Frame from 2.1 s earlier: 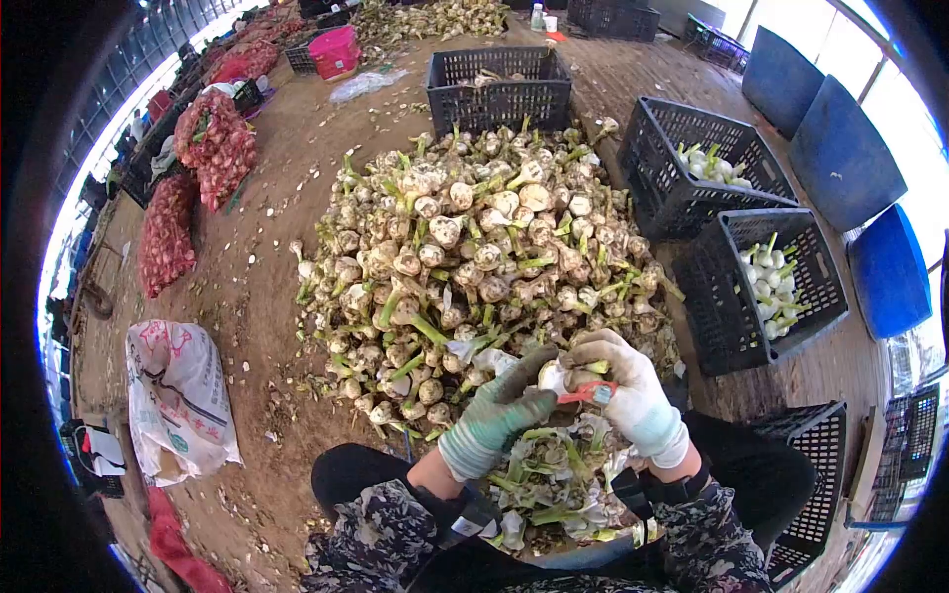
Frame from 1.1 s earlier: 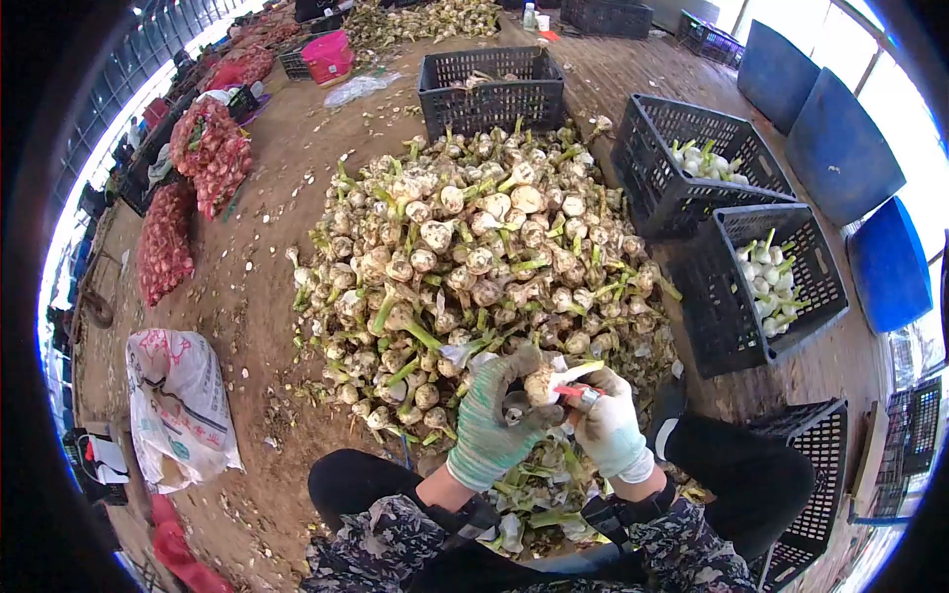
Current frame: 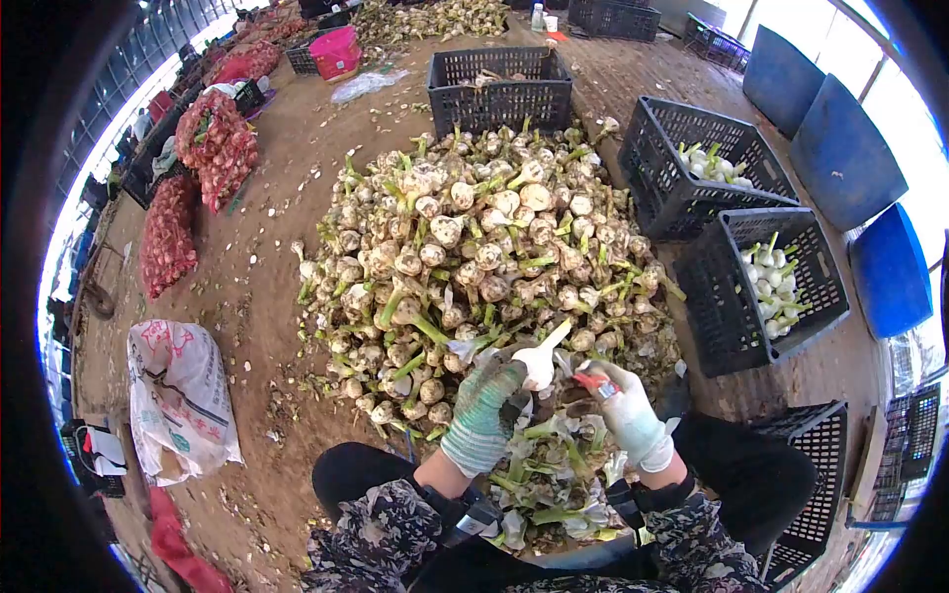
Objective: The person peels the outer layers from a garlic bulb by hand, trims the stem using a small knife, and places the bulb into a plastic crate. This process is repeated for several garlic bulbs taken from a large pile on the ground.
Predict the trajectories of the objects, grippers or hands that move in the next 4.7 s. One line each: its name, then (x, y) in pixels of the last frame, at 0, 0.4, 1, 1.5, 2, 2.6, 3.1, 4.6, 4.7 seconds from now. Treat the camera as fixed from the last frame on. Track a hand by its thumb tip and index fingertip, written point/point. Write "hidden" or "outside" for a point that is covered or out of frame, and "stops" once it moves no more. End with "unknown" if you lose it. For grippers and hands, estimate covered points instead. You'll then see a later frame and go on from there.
small red-handled knife: (592, 382) (583, 394) (599, 393) (574, 404) (565, 407) (581, 392) (581, 404) (592, 426) (602, 429)
garlic bulb with thin pale stem: (534, 368) (543, 380) (549, 381) (544, 377) (536, 378) (548, 381) (545, 383) (533, 377) (536, 374)
left hand: (518, 369)/(531, 354) (524, 373)/(541, 356) (530, 375)/(548, 365) (539, 380)/(539, 356) (537, 383)/(531, 356) (528, 372)/(547, 362) (556, 399)/(552, 366) (544, 406)/(540, 364) (545, 406)/(537, 358)
right hand: (581, 383)/(576, 368) (569, 388)/(565, 361) (589, 386)/(574, 364) (573, 393)/(572, 374) (567, 393)/(565, 373) (579, 385)/(572, 361) (576, 395)/(581, 371) (610, 411)/(615, 373) (605, 426)/(603, 376)

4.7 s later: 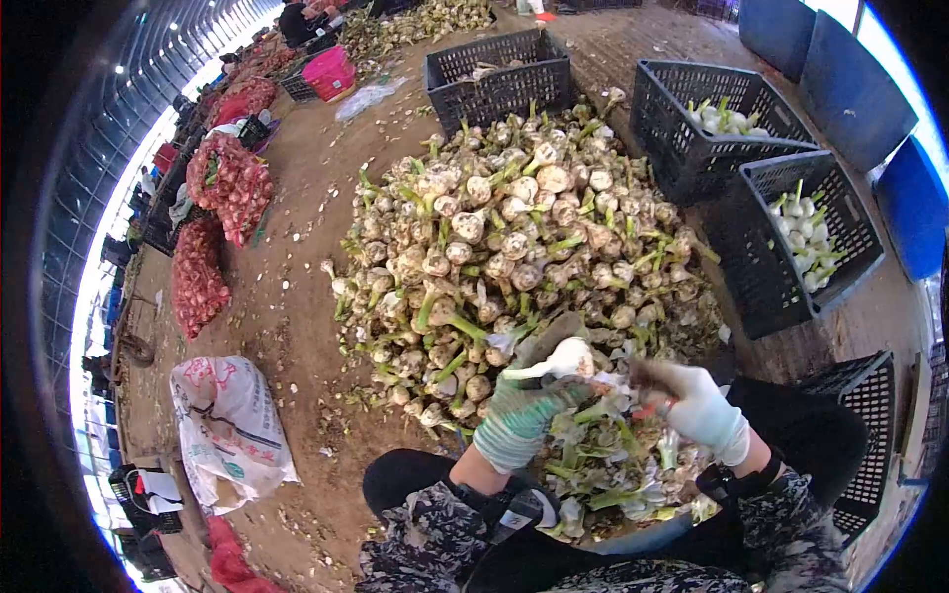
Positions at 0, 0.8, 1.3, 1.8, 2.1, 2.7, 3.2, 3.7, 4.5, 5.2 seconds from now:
small red-handled knife: (647, 408) (650, 358) (628, 388) (624, 365) (619, 391) (604, 400) (603, 416) (614, 418) (603, 475) (603, 409)
garlic bulb with thin pale stem: (571, 359) (589, 380) (591, 369) (554, 366) (565, 391) (556, 394) (562, 398) (568, 426) (548, 390) (549, 379)
left hand: (583, 390)/(571, 342) (604, 406)/(590, 346) (593, 385)/(590, 340) (523, 343)/(543, 322) (552, 371)/(557, 330) (531, 348)/(532, 327) (542, 359)/(542, 331) (564, 398)/(570, 340) (528, 345)/(552, 327) (508, 337)/(542, 335)
right hand: (649, 404)/(642, 352) (639, 367)/(626, 351) (640, 364)/(628, 332) (617, 365)/(617, 350) (610, 383)/(607, 354) (592, 393)/(589, 371) (596, 395)/(596, 379) (591, 425)/(580, 405) (606, 466)/(600, 449) (594, 409)/(604, 365)

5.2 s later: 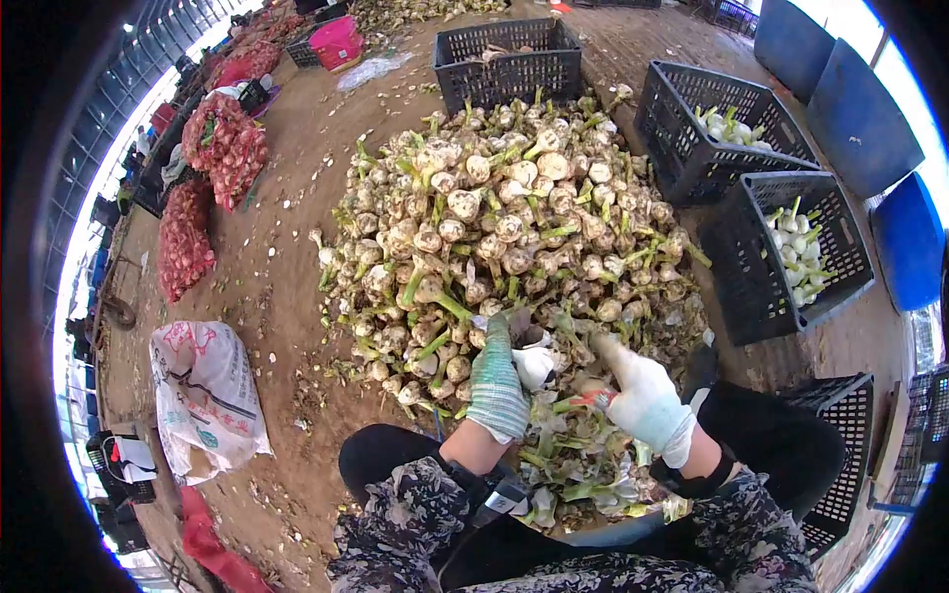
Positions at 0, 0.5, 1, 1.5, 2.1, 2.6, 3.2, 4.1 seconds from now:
small red-handled knife: (589, 399) (764, 268) (601, 236) (555, 274) (621, 333) (603, 351) (642, 349) (613, 373)
garlic bulb with thin pale stem: (535, 365) (749, 254) hidden hidden hidden hidden hidden hidden
garlic bulb with green stem: hidden hidden hidden (525, 259) (564, 345) (565, 350) (560, 341) (571, 348)
left hand: (498, 318)/(532, 320) (522, 326)/(536, 334) (528, 339)/(532, 331) (504, 319)/(515, 314) (577, 367)/(542, 309) (584, 376)/(547, 317) (575, 368)/(551, 317) (552, 339)/(557, 324)
right hand: (580, 398)/(592, 355) (749, 266)/(739, 248) (610, 225)/(606, 217) (544, 272)/(533, 256) (595, 377)/(596, 321) (587, 347)/(597, 318) (619, 362)/(609, 337) (602, 364)/(602, 328)

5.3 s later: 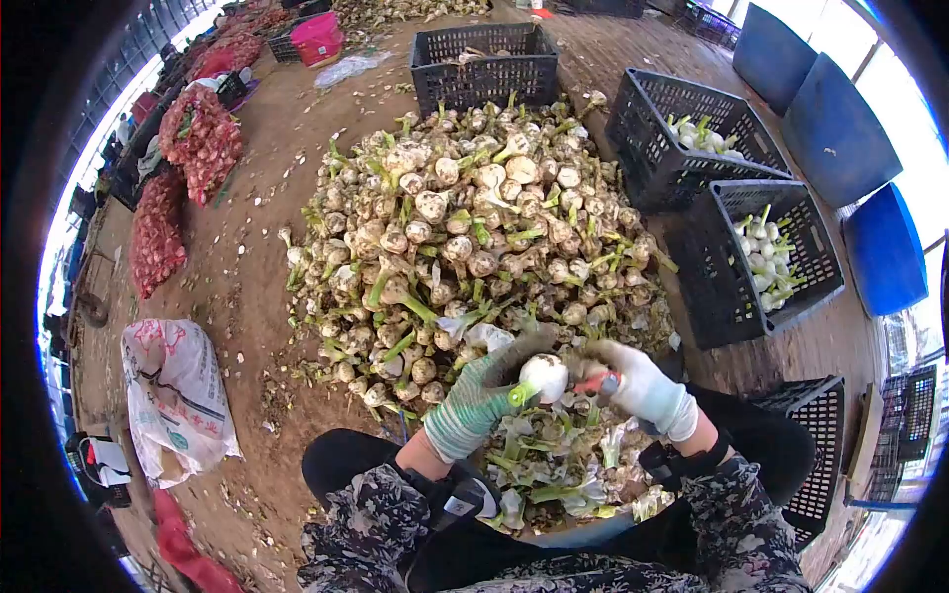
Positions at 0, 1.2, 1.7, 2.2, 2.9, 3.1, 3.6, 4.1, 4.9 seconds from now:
small red-handled knife: (596, 384) (596, 379) (589, 371) (598, 377) (591, 368) (569, 387) (501, 469) (654, 556) (627, 448)
garlic bulb with green stem: (543, 378) (565, 394) (548, 380) (548, 382) (537, 394) (516, 414) (460, 514) (490, 547) (555, 441)
left hand: (540, 392)/(544, 335) (555, 409)/(557, 358) (541, 400)/(543, 350) (542, 408)/(550, 352) (552, 388)/(550, 369) (553, 419)/(543, 386) (479, 496)/(477, 476) (496, 512)/(507, 501) (519, 391)/(553, 407)
right hand: (582, 373)/(582, 361) (592, 374)/(588, 360) (590, 370)/(585, 360) (581, 368)/(569, 359) (582, 374)/(562, 349) (561, 395)/(533, 378) (493, 481)/(457, 466) (673, 573)/(641, 528) (625, 455)/(593, 432)

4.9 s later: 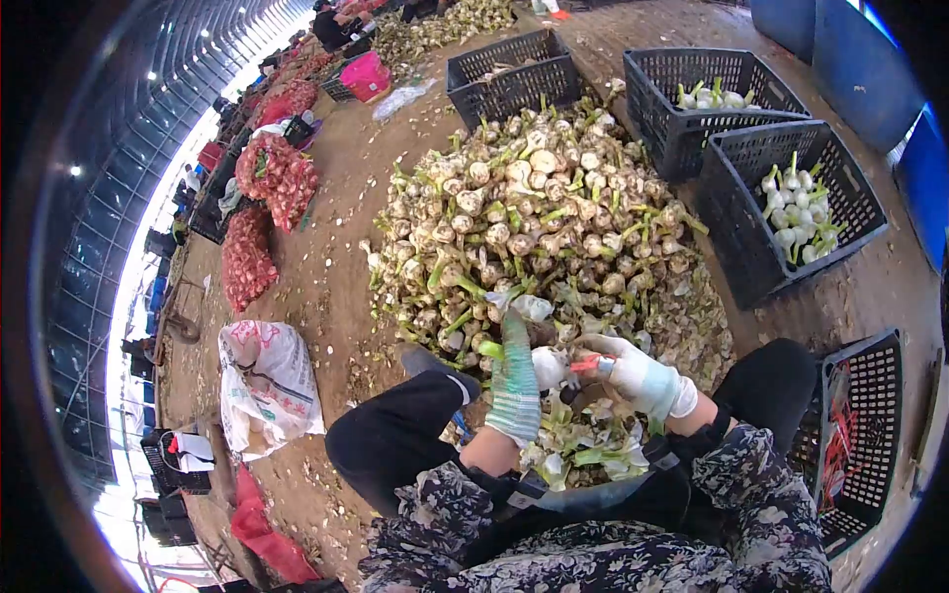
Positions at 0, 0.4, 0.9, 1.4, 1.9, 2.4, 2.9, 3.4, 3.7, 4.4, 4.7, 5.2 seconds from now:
small red-handled knife: (592, 365) (609, 352) (586, 369) (576, 373) (577, 380) (583, 385) (591, 380) (615, 379) (578, 378) (571, 369) (570, 357) (618, 342)
garlic bulb with green stem: (544, 366) (558, 367) (540, 367) (540, 368) (552, 365) (543, 377) (558, 373) (549, 359) (552, 352) (540, 360) (553, 364) (572, 357)
left hand: (503, 317)/(547, 340) (531, 319)/(555, 319) (515, 327)/(519, 322) (514, 316)/(512, 302) (522, 315)/(522, 298) (509, 316)/(532, 316) (545, 307)/(560, 311) (517, 298)/(550, 280) (533, 303)/(547, 288) (511, 303)/(529, 294) (538, 313)/(550, 314) (553, 310)/(564, 313)
right hand: (579, 364)/(566, 352) (596, 351)/(587, 333) (585, 353)/(585, 332) (566, 368)/(564, 359) (568, 370)/(568, 363) (575, 396)/(560, 375) (583, 367)/(573, 344) (601, 375)/(605, 346) (569, 361)/(580, 324) (556, 366)/(556, 337) (574, 335)/(574, 309) (611, 339)/(613, 321)

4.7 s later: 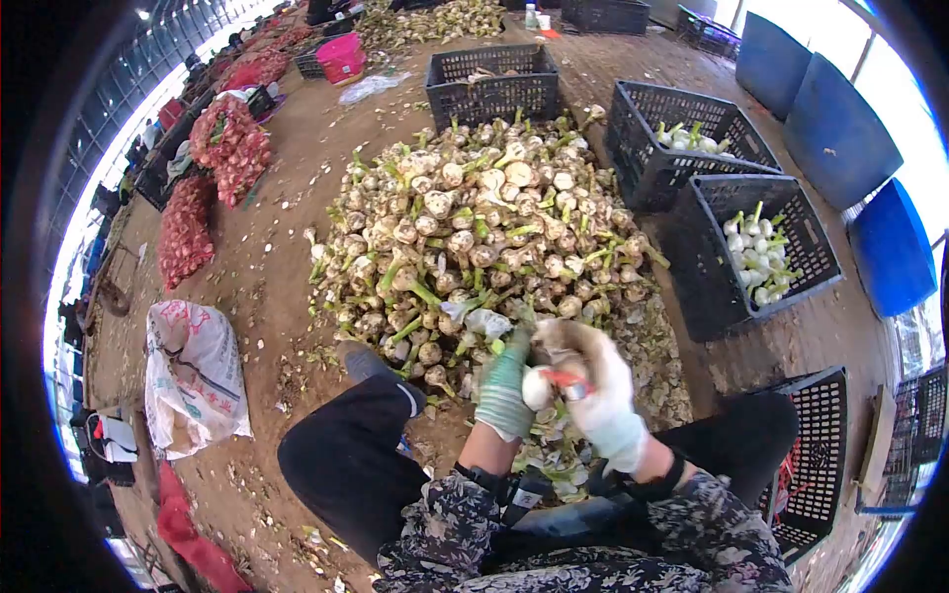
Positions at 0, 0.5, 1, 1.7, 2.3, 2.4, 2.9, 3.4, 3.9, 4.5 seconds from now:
small red-handled knife: (564, 381) (603, 367) (740, 266) (544, 417) (558, 380) (557, 374) (567, 402) (607, 397) (620, 375) (616, 387)
garlic bulb with green stem: (537, 387) (549, 379) (735, 239) hidden hidden hidden hidden hidden hidden hidden
garlic bulb with thick green stem: hidden hidden hidden hidden hidden (566, 354) (565, 363) (548, 379) (583, 378) (575, 382)
left hand: (524, 332)/(536, 334) (533, 329)/(541, 333) (464, 339)/(471, 348) (462, 355)/(459, 353) (471, 347)/(469, 345) (482, 349)/(485, 350) (542, 352)/(557, 340) (573, 401)/(518, 352) (599, 405)/(556, 351) (564, 377)/(558, 357)
right hand: (569, 359)/(570, 332) (598, 364)/(599, 346) (719, 266)/(698, 253) (538, 418)/(557, 412) (563, 368)/(561, 348) (567, 373)/(564, 357) (572, 390)/(587, 340) (598, 381)/(610, 334) (621, 365)/(594, 348) (607, 381)/(598, 346)

